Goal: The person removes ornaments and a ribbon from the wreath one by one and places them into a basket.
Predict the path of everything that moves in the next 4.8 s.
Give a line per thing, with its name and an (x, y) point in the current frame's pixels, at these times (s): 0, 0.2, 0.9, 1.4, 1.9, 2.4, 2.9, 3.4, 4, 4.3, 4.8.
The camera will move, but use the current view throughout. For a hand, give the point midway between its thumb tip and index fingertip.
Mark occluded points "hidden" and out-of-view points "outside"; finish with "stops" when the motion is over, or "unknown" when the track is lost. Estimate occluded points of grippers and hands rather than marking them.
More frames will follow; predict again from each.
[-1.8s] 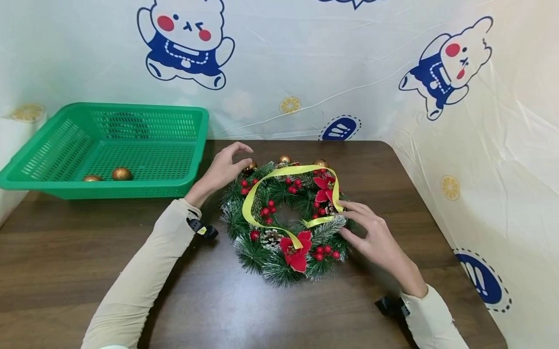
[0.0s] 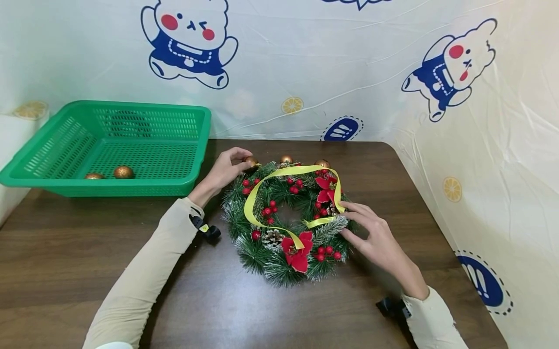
shiny gold ball ornament: (251, 162) (250, 160) (250, 155) (251, 151) (249, 145) (246, 138) (240, 138) (226, 138) (202, 141) (187, 143) (163, 148)
left hand: (243, 160) (243, 157) (243, 150) (242, 145) (240, 138) (236, 132) (230, 130) (215, 129) (191, 131) (174, 135) (149, 141)

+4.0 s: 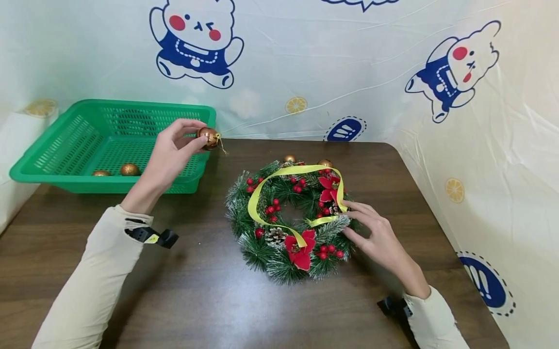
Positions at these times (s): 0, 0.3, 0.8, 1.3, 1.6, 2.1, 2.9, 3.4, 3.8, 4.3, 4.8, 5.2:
shiny gold ball ornament: (208, 139) (193, 141) (169, 146) (167, 149) (167, 151) (140, 157) (89, 169) (89, 169) hidden hidden hidden hidden
left hand: (197, 130) (181, 133) (156, 139) (157, 144) (158, 145) (159, 147) (157, 144) (161, 143) (169, 145) (189, 139) (215, 141) (229, 142)

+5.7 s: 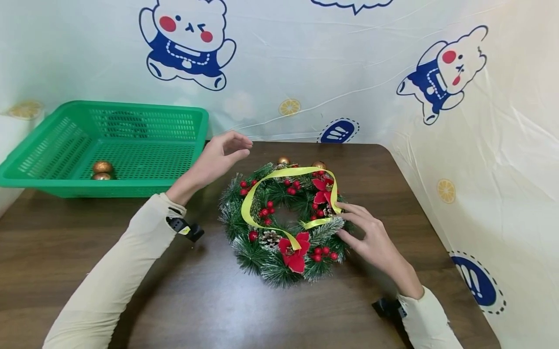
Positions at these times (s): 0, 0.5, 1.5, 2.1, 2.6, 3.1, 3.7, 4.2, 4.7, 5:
small matte gold ball ornament: (283, 162) (283, 162) (283, 162) (283, 162) (280, 163) (275, 160) (275, 157) (275, 155) (277, 153) (278, 150)
left hand: (242, 147) (251, 148) (272, 148) (276, 154) (273, 160) (266, 157) (268, 155) (266, 152) (268, 149) (269, 146)

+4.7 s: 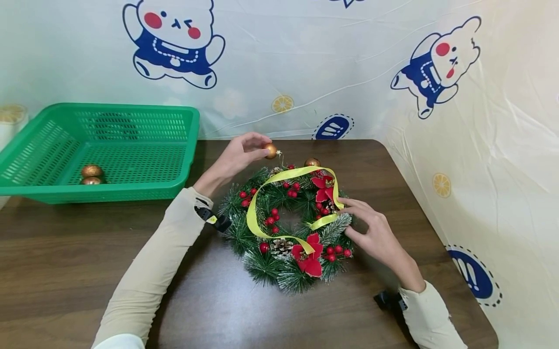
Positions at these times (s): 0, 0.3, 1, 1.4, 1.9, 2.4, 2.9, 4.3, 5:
small matte gold ball ornament: (270, 151) (271, 149) (267, 140) (256, 139) (245, 138) (225, 142) (196, 142) (149, 148) (161, 166)
left hand: (262, 148) (262, 145) (259, 136) (248, 135) (237, 134) (216, 136) (186, 138) (138, 143) (140, 145)

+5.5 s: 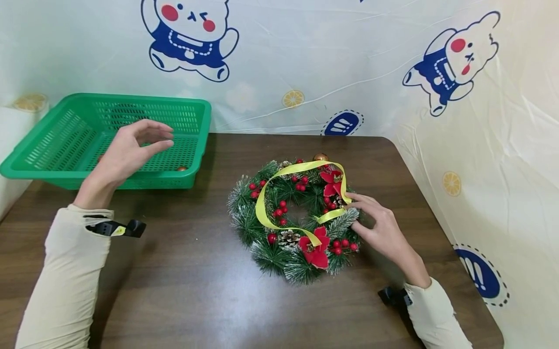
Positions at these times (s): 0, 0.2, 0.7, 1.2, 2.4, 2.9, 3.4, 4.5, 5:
shiny gold ball ornament: (321, 159) (321, 159) (321, 159) (321, 159) (321, 159) (321, 159) (321, 159) (321, 159) (272, 165)
green Christmas wreath: (294, 218) (294, 218) (294, 218) (294, 218) (292, 219) (286, 222) (281, 229) (285, 241) (285, 241)
left hand: (163, 136) (167, 136) (176, 136) (188, 139) (241, 145) (252, 153) (256, 152) (264, 163) (266, 167)
right hand: (341, 215) (341, 215) (341, 216) (341, 216) (338, 216) (332, 212) stops

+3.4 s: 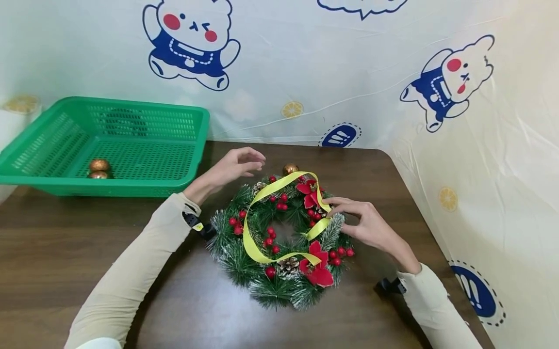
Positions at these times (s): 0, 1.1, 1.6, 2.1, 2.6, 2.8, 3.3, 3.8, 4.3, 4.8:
shiny gold ball ornament: (291, 171) (291, 171) (274, 180) (271, 175) (269, 167) (271, 168) (270, 170) (267, 155) (258, 148) (238, 149)
green Christmas wreath: (278, 240) (281, 252) stops
left hand: (254, 161) (262, 172) (263, 177) (261, 169) (261, 160) (263, 160) (263, 161) (255, 146) (243, 138) (222, 136)

